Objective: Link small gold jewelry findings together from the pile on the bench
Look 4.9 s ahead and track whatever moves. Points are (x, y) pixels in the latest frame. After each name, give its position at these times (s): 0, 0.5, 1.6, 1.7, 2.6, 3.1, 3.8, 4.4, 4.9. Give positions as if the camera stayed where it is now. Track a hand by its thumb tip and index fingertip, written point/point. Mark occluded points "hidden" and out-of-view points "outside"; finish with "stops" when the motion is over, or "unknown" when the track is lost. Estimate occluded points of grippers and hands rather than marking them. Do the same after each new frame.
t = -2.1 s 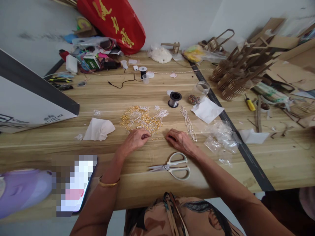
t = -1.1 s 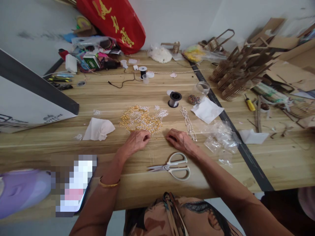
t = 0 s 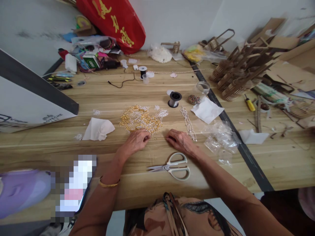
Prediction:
left hand: (146, 140)/(148, 142) (147, 138)/(149, 139) (146, 142)/(147, 143) (146, 142)/(146, 143) (137, 137)/(139, 138) (160, 143)/(164, 143) (160, 148)/(163, 141) stops
right hand: (168, 139)/(167, 140) (168, 139)/(167, 140) (167, 139)/(166, 141) (167, 140)/(166, 141) (167, 142)/(162, 141) (168, 142)/(163, 140) (170, 145)/(166, 144) stops

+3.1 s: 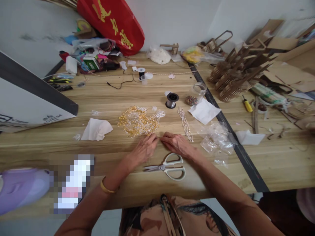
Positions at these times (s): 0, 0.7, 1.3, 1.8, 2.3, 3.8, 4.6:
left hand: (156, 144)/(160, 144) (156, 149)/(159, 142) (155, 149)/(158, 142) (155, 148)/(157, 141) (154, 148)/(157, 142) (144, 154)/(146, 143) (162, 152)/(158, 153)
right hand: (164, 142)/(159, 141) (166, 145)/(163, 144) (168, 146)/(161, 142) (168, 146)/(162, 143) (168, 147)/(161, 143) (166, 148)/(161, 144) (169, 142)/(168, 142)

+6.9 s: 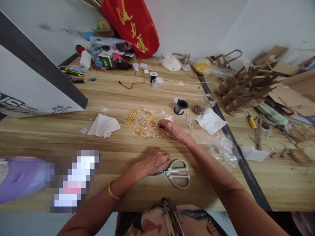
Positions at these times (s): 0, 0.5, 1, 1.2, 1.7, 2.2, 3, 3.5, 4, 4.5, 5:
left hand: (170, 161)/(166, 164) (170, 161)/(166, 163) (170, 160)/(166, 163) (170, 160)/(166, 163) (170, 158)/(166, 162) (170, 153)/(171, 153) (169, 146)/(168, 148) (164, 142)/(163, 143) (168, 154)/(168, 157) stops
right hand: (161, 129)/(159, 129) (185, 134)/(185, 136) (179, 116)/(175, 116) (179, 115)/(175, 116) (178, 116)/(177, 117) (177, 128)/(176, 129) (191, 149)/(189, 151) (199, 150)/(196, 151) (188, 157)/(182, 147) (170, 159)/(166, 156) (175, 160)/(170, 156)

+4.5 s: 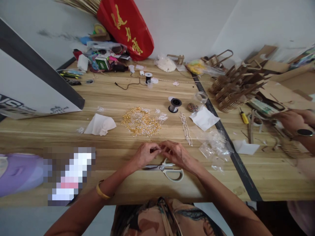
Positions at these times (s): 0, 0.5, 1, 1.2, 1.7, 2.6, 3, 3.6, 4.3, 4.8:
left hand: (160, 151)/(161, 155) (160, 150)/(160, 154) (159, 148)/(160, 152) (158, 146)/(159, 150) (160, 147)/(161, 149) (159, 141)/(159, 143) (160, 140)/(159, 143) (158, 139)/(159, 140) stops
right hand: (163, 153)/(159, 150) (167, 154)/(162, 150) (165, 149)/(162, 151) (166, 148)/(163, 151) (165, 148)/(162, 150) (167, 139)/(166, 140) (167, 139)/(167, 140) (166, 138)/(165, 139) (160, 139)/(160, 139) (159, 139)/(159, 140)

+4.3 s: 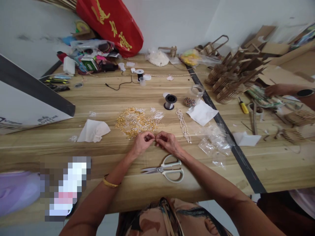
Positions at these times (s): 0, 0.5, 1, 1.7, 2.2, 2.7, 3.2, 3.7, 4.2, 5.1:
left hand: (153, 140)/(154, 140) (153, 140)/(154, 139) (154, 140)/(154, 139) (152, 143)/(156, 140) (148, 143)/(149, 144) (146, 143)/(149, 142) (154, 144)/(158, 134) (154, 144)/(156, 141) (154, 143)/(155, 143) (154, 141)/(154, 141)

